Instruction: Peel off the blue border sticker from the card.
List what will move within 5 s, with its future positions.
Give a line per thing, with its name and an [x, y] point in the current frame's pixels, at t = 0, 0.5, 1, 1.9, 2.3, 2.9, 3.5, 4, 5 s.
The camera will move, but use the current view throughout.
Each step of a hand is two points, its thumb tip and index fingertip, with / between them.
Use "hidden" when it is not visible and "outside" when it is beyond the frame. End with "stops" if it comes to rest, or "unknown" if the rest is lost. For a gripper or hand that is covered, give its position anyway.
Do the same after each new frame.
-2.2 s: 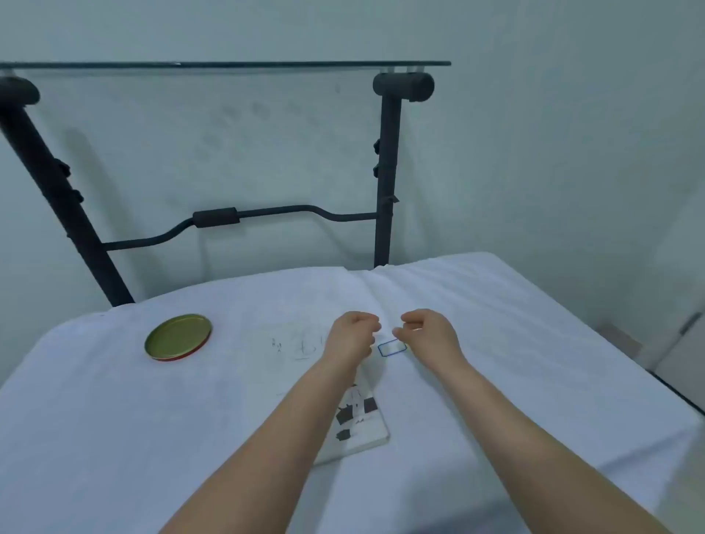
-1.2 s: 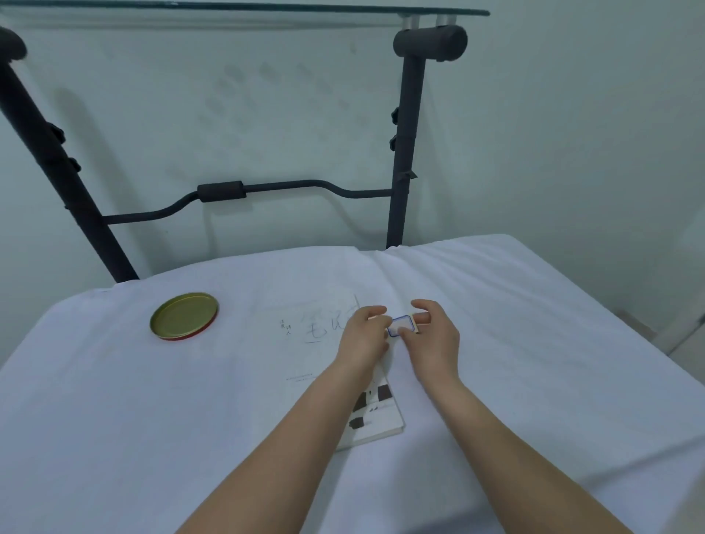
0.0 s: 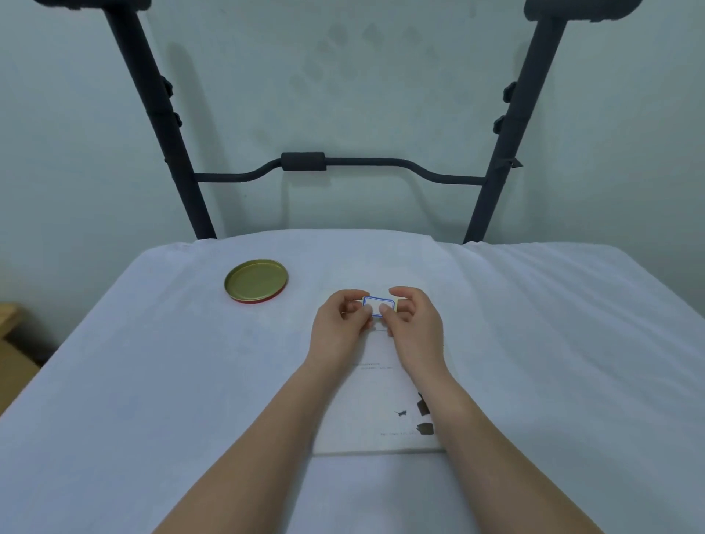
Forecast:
right hand: [383, 307]/[388, 292] [382, 307]/[390, 288] [383, 304]/[394, 284] [378, 303]/[390, 282] [378, 305]/[386, 283] [377, 301]/[393, 279] [372, 304]/[374, 298] [370, 304]/[371, 302] [373, 303]/[369, 307]

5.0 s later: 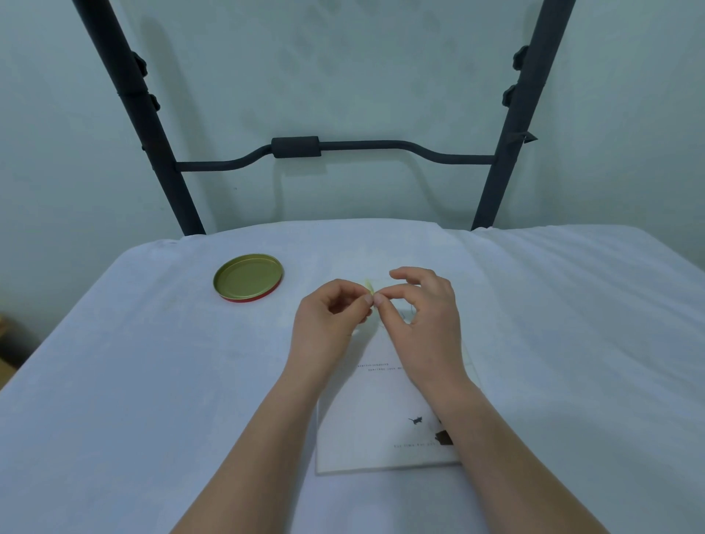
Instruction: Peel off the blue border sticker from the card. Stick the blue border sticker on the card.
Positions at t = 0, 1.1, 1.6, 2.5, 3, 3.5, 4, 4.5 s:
white sticker with blue border: [372, 291] [374, 290] [381, 293] [382, 292] [383, 289] [389, 288] [400, 278] [394, 283]
yellow sticker backing paper: [370, 288] [372, 289] [374, 294] [360, 291] [354, 288] [352, 288] [378, 326] [381, 354]
left hand: [369, 297]/[371, 301] [373, 302]/[377, 305] [371, 299]/[372, 303] [347, 291]/[355, 291] [337, 291]/[345, 292] [332, 295]/[333, 298] [354, 320]/[362, 312] [367, 324]/[376, 320]
right hand: [379, 295]/[374, 300] [381, 298]/[377, 300] [387, 291]/[384, 294] [395, 290]/[388, 292] [400, 291]/[392, 292] [409, 291]/[403, 295] [424, 283]/[417, 290] [416, 287]/[411, 290]

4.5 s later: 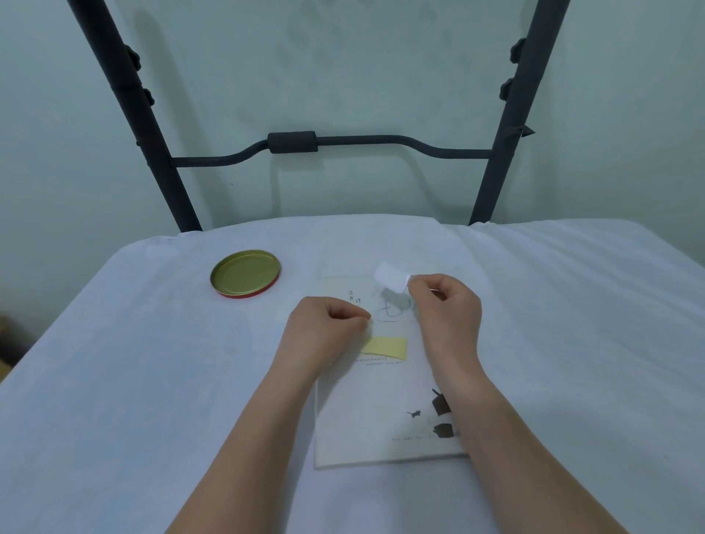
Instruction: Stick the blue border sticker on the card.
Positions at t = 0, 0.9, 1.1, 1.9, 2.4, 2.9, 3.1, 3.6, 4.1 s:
white sticker with blue border: [392, 277] [372, 283] [356, 274] [369, 276] [362, 295] [345, 285] [339, 284] stops
left hand: [365, 319]/[374, 314] [365, 285]/[367, 285] [351, 275]/[351, 276] [345, 292]/[346, 274] [342, 282]/[344, 293] [317, 283]/[328, 284] [303, 290]/[316, 278] [320, 308]/[307, 272] [327, 314]/[303, 269]
right hand: [413, 281]/[408, 284] [389, 280]/[380, 285] [386, 281]/[380, 276] [385, 283]/[382, 290] [382, 288]/[380, 302] [360, 278]/[366, 294] [352, 279]/[361, 290] [349, 279]/[363, 284] [347, 281]/[360, 283]

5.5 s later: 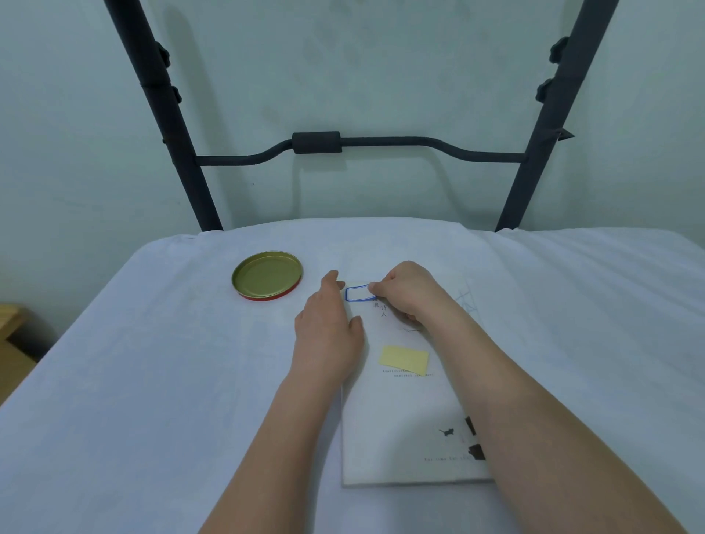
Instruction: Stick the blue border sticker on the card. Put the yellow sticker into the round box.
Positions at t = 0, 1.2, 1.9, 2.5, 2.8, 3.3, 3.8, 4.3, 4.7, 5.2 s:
left hand: [351, 317]/[334, 269] [344, 318]/[350, 291] [347, 325]/[364, 300] [352, 313]/[343, 279] [354, 313]/[352, 288] [358, 307]/[353, 280] [360, 310]/[352, 280] [364, 315]/[344, 292] [350, 317]/[346, 293] [403, 351]/[387, 329]
right hand: [377, 290]/[391, 291] [376, 288]/[395, 289] [388, 286]/[388, 284] [369, 299]/[367, 275] [365, 308]/[362, 289] [372, 301]/[365, 279] [371, 303]/[359, 282] [380, 307]/[375, 289] [408, 309]/[404, 288] [409, 366]/[417, 338]

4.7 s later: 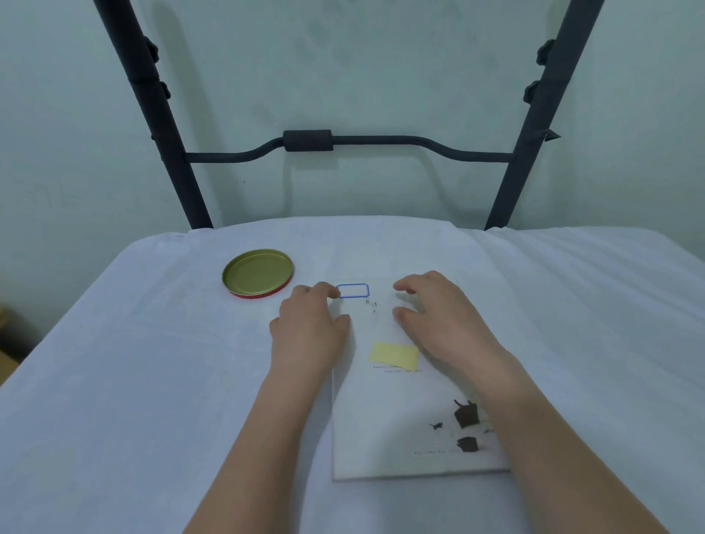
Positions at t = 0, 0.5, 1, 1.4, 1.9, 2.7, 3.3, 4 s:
yellow sticker backing paper: [394, 356] [396, 356] [396, 353] [395, 339] [389, 298] [288, 274] [250, 266] [254, 280]
left hand: [341, 314]/[337, 290] [393, 347]/[378, 326] [398, 358]/[384, 341] [390, 347]/[379, 336] [370, 300]/[369, 298] [274, 290]/[270, 280] [237, 277]/[239, 264] [252, 247]/[260, 243]
right hand: [398, 306]/[394, 285] [399, 362]/[407, 334] [396, 367]/[405, 343] [399, 353]/[412, 342] [406, 299]/[404, 292] [313, 279]/[308, 270] [268, 272]/[264, 268] [301, 227]/[297, 230]

